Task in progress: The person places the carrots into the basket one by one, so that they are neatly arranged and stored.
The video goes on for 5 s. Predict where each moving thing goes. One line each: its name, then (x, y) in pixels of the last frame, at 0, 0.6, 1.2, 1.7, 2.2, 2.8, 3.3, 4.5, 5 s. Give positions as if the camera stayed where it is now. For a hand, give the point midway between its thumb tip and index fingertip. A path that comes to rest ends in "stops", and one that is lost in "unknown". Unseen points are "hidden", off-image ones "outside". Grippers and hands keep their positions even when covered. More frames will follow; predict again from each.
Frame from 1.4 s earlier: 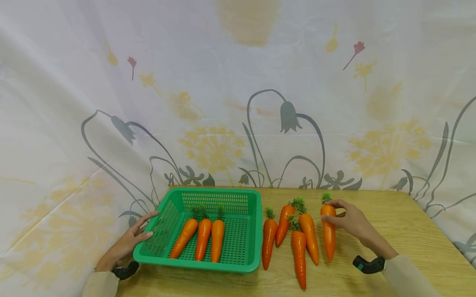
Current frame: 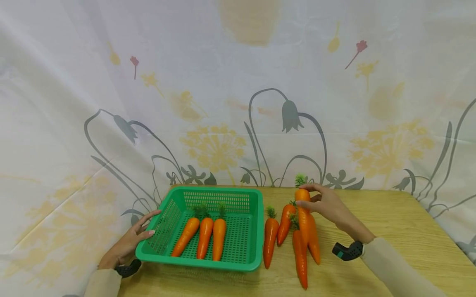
orange carrot with green top: (303, 214) (286, 213) (269, 214) (255, 218) (238, 228) (231, 237) stops
right hand: (301, 195) (283, 194) (266, 195) (250, 198) (233, 210) (227, 222) (229, 222) (259, 198) (283, 197)

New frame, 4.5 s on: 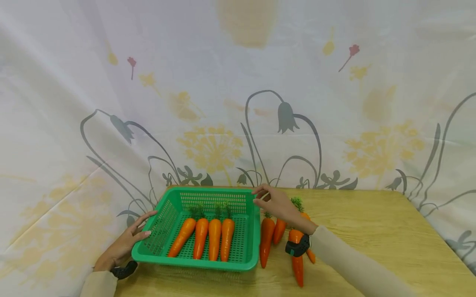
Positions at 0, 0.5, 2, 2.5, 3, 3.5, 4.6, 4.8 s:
orange carrot with green top: (308, 245) (308, 245) (308, 234) (311, 234) (313, 234) (314, 222) (285, 209) (278, 209)
right hand: (256, 197) (279, 196) (300, 214) (301, 217) (305, 217) (309, 203) (283, 190) (275, 190)

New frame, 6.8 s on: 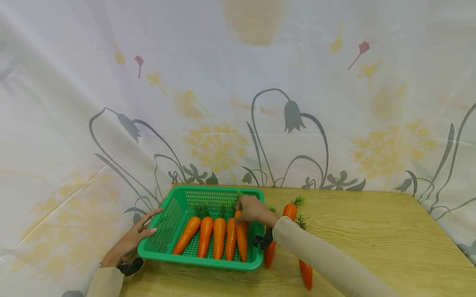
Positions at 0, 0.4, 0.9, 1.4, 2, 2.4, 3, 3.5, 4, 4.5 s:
orange carrot with green top: (306, 270) (306, 270) (306, 270) (306, 270) (306, 270) (306, 270) (308, 262) (307, 262) (310, 253) (311, 236)
right hand: (238, 217) (240, 219) (244, 208) (271, 206) (295, 217) (306, 224) (300, 232) (295, 237) (301, 227) (304, 212)

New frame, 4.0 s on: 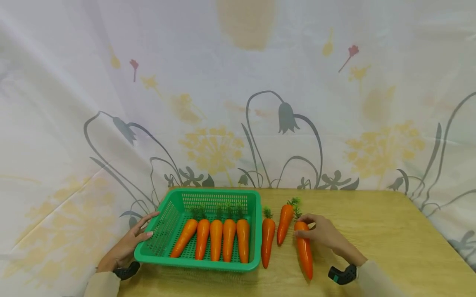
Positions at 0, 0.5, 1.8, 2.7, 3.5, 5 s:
orange carrot with green top: (304, 249) (304, 232) (265, 217) (229, 221) (196, 234) (173, 236)
right hand: (297, 227) (300, 211) (261, 197) (227, 201) (197, 215) (181, 215)

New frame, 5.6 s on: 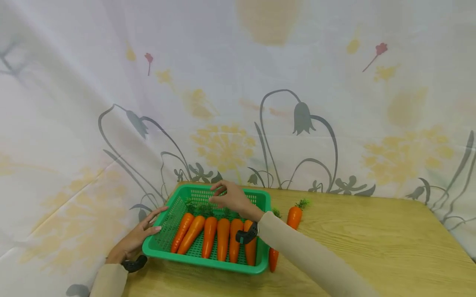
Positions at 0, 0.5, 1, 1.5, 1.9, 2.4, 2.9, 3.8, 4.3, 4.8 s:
orange carrot with green top: (293, 220) (293, 220) (293, 220) (293, 220) (293, 227) (293, 227) (299, 229) (303, 219) (290, 213) (266, 211)
right hand: (213, 195) (247, 192) (280, 199) (297, 208) (296, 209) (292, 210) (297, 212) (300, 200) (288, 194) (264, 192)

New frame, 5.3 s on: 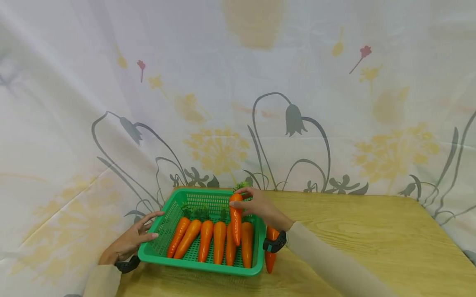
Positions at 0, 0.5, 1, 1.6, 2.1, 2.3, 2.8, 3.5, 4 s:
orange carrot with green top: (236, 218) (213, 227) (199, 229) (180, 232) (172, 231) stops
right hand: (235, 199) (214, 207) (200, 209) (186, 214) (181, 215) (180, 215) (193, 206) (230, 203) (254, 207)

